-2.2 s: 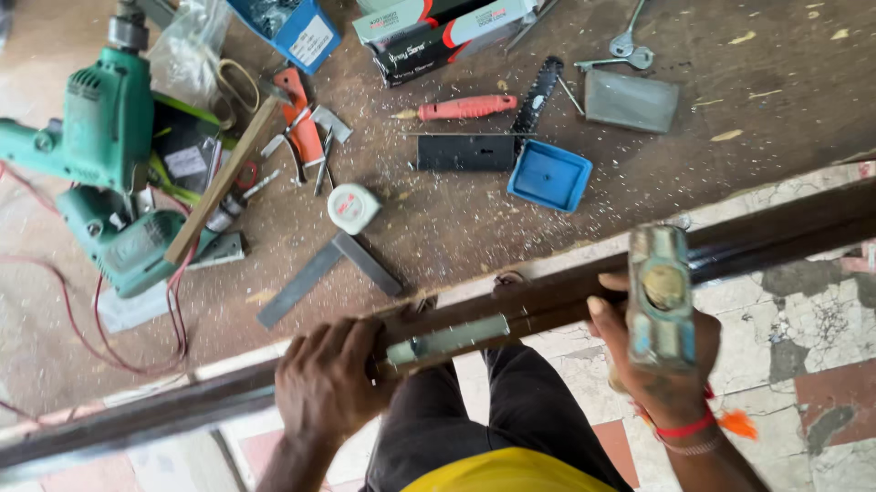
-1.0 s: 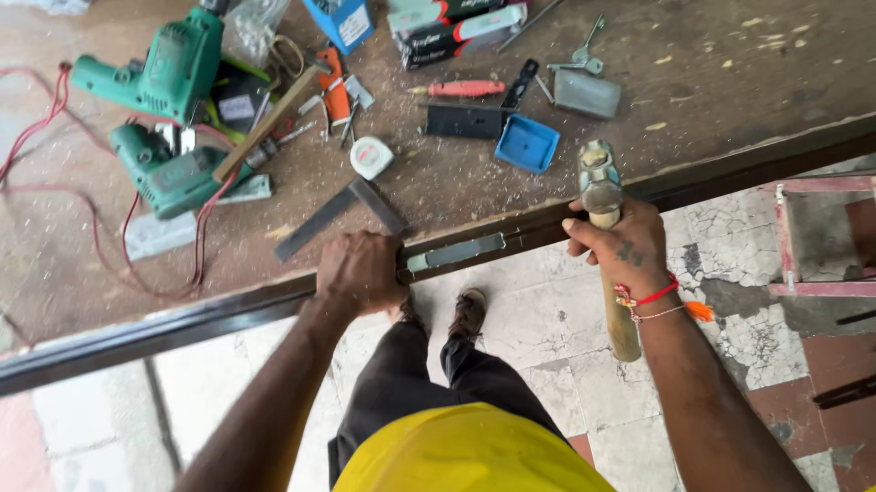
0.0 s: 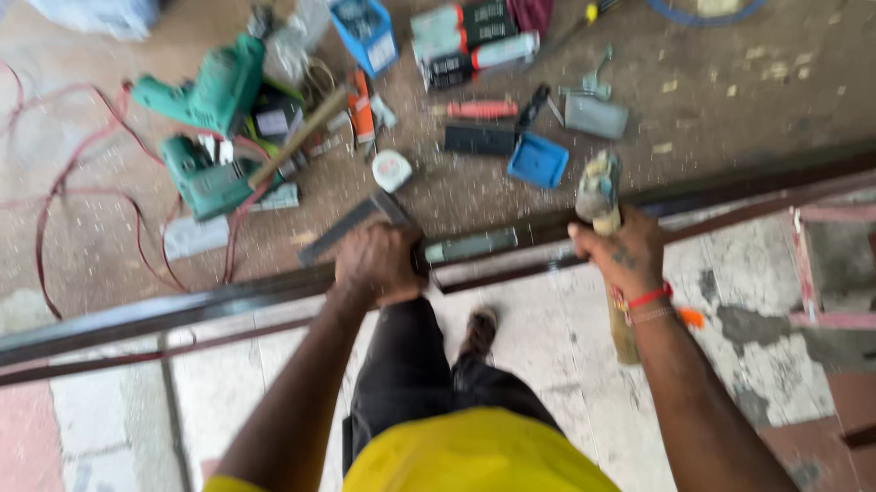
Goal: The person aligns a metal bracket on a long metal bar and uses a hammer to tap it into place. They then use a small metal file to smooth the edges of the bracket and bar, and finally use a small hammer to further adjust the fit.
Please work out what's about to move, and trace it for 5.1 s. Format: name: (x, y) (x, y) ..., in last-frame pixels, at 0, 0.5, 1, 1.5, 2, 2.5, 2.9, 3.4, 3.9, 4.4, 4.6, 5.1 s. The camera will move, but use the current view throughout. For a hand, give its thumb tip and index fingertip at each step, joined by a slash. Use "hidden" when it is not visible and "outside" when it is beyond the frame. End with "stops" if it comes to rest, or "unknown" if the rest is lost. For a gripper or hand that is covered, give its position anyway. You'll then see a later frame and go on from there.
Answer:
small sledgehammer with wooden handle: (608, 243) (604, 227) (610, 228) (613, 229) (605, 225) (608, 223) (605, 222) (695, 240) (609, 301) (542, 318) (655, 268) (551, 330)
L-shaped metal try square: (367, 213) (367, 213) (367, 213) (367, 213) (378, 199) (416, 208) (435, 233) (442, 239) (442, 236) (444, 235) (438, 229) (450, 238)
left hand: (414, 278)/(412, 246) (415, 269)/(418, 236) (421, 259)/(406, 240) (383, 220)/(358, 192) (398, 220)/(369, 193) (415, 211)/(422, 201) (445, 237)/(437, 236) (450, 242)/(433, 244) (433, 242)/(425, 238) (437, 244)/(428, 235) (453, 256)/(423, 232) (441, 263)/(442, 217)
right hand: (570, 227)/(583, 229) (568, 223)/(579, 216) (575, 225)/(585, 207) (577, 228)/(587, 211) (572, 225)/(584, 210) (576, 226)/(588, 210) (575, 225)/(587, 213) (728, 195)/(677, 181) (615, 248)/(577, 245) (529, 250)/(500, 264) (676, 214)/(638, 213) (536, 261)/(517, 269)

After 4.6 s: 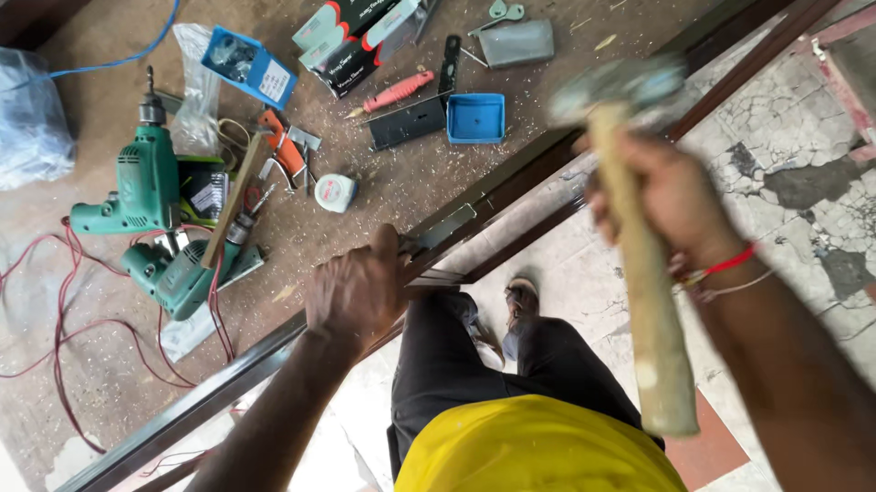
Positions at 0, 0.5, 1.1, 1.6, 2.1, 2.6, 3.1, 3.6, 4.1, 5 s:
small sledgehammer with wooden handle: (631, 212) (548, 315) (540, 324) (593, 201) (562, 188) (565, 179) (558, 186) (487, 227) (407, 259) (527, 258)
L-shaped metal try square: (396, 254) (412, 258) (408, 255) (267, 313) (271, 313) (289, 294) (346, 267) (327, 276) (326, 266) (286, 268)
left hand: (422, 275)/(384, 262) (413, 286)/(397, 240) (408, 268)/(397, 243) (258, 297)/(270, 300) (263, 309)/(274, 319) (290, 299)/(293, 308) (359, 277)/(354, 276) (333, 286)/(347, 273) (334, 276)/(347, 272) (294, 281)/(295, 296)
right hand: (630, 146)/(592, 159) (506, 249)/(492, 263) (493, 250)/(484, 270) (562, 192)/(547, 162) (535, 170)/(524, 147) (534, 164)/(524, 143) (527, 166)/(519, 146) (472, 249)/(460, 240) (415, 292)/(415, 251) (499, 256)/(503, 255)

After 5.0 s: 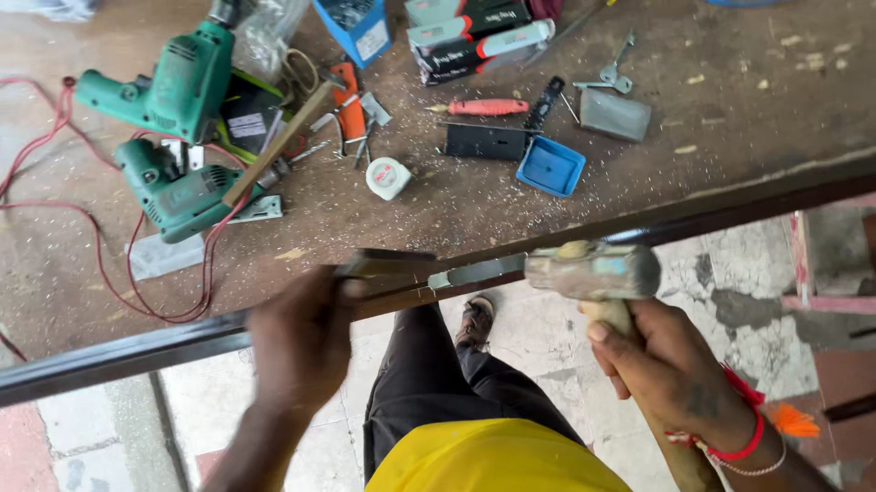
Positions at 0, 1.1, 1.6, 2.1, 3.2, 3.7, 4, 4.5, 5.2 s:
small sledgehammer with wooden handle: (616, 335) (544, 359) (555, 351) (559, 350) (636, 273) (626, 269) (621, 271) (617, 264) (620, 264)
L-shaped metal try square: (370, 268) (425, 261) (428, 257) (427, 256) (304, 196) (293, 192) stops
black lock body with metal faceplate: (485, 141) (485, 141) (485, 141) (485, 141) (485, 141) (485, 141) (485, 141) (497, 140) (522, 242)
left hand: (360, 277)/(349, 291) (425, 269)/(423, 278) (420, 274)/(416, 274) (414, 268)/(410, 270) (322, 211)/(308, 181) (426, 238)/(429, 215) (440, 227)/(449, 209) (464, 161)/(473, 123) (491, 265)/(499, 238)
right hand: (592, 325)/(581, 318) (530, 281)/(505, 295) (542, 258)/(521, 271) (533, 267)/(514, 274) (619, 246)/(602, 226) (608, 238)/(593, 218) (603, 235)/(586, 214) (600, 225)/(584, 205) (604, 223)/(592, 204)

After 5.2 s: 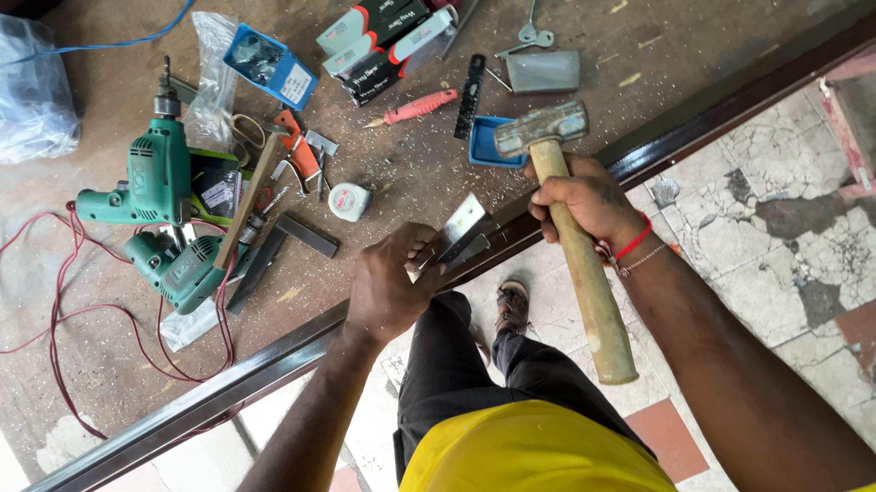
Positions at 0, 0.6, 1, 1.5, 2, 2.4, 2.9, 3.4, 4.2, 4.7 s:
black lock body with metal faceplate: (457, 234) (465, 247) (459, 255) (458, 258) (445, 255) (455, 263) (457, 263) (399, 219) (416, 150) (416, 150)
left hand: (437, 263)/(434, 236) (425, 275)/(425, 264) (418, 279)/(417, 275) (421, 284)/(423, 270) (421, 287)/(412, 258) (416, 284)/(421, 273) (427, 290)/(424, 276) (400, 252)/(390, 235) (398, 316)/(380, 266) (390, 306)/(363, 303)

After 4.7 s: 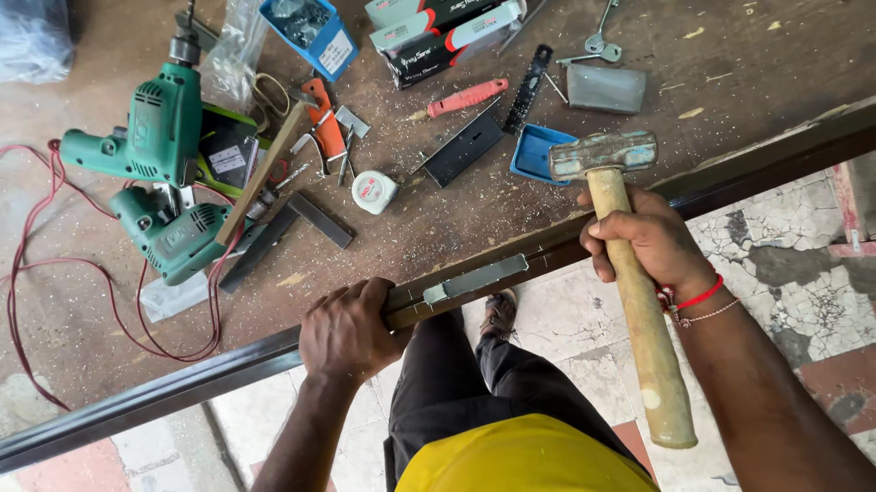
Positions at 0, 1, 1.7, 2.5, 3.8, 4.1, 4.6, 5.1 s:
small sledgehammer with wooden handle: (627, 267) (636, 270) (639, 253) (631, 261) (620, 257) (628, 261) (626, 257) (626, 254)
L-shaped metal try square: (287, 219) (287, 219) (287, 219) (287, 219) (287, 219) (287, 219) (310, 218) (389, 284)
left hand: (416, 312)/(385, 303) (413, 321)/(385, 306) (408, 325)/(385, 300) (398, 290)/(406, 267) (434, 138)/(433, 136) (300, 191)/(288, 184) (307, 225)/(297, 207) (378, 286)/(384, 264)

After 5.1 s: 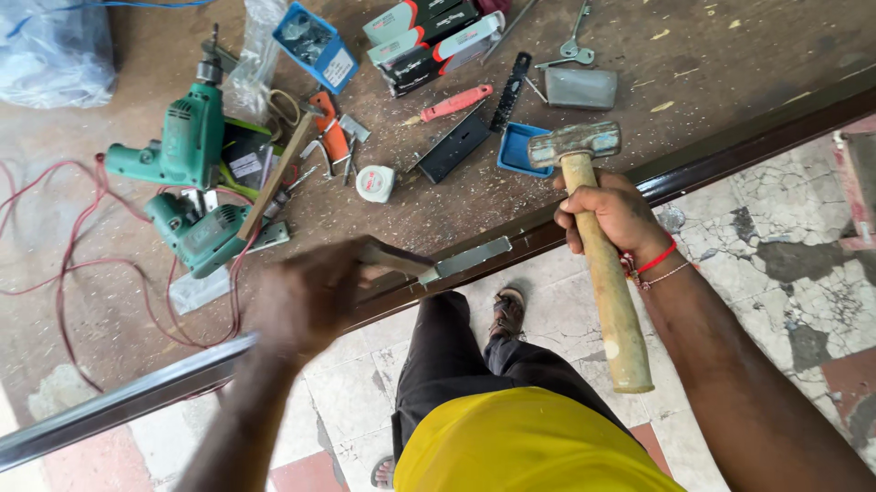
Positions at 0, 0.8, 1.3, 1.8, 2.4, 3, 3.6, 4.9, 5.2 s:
small sledgehammer with wooden handle: (595, 239) (595, 240) (507, 286) (478, 282) (475, 264) (621, 330) (547, 303) (539, 331) (650, 303)
L-shaped metal try square: (372, 260) (402, 284) (401, 280) (402, 280) (391, 279) (410, 278) (414, 271) (405, 274) (381, 272)
left hand: (364, 263)/(369, 244) (401, 288)/(393, 284) (396, 284)/(391, 289) (399, 284)/(388, 292) (390, 293)/(372, 303) (400, 284)/(395, 287) (412, 287)/(396, 278) (407, 294)/(399, 265) (393, 295)/(371, 277)
right hand: (572, 202)/(559, 188) (565, 208)/(554, 191) (502, 297)/(493, 261) (470, 299)/(489, 286) (470, 285)/(482, 265) (595, 292)/(579, 279) (530, 238)/(516, 247) (498, 276)/(490, 291) (610, 234)/(586, 227)

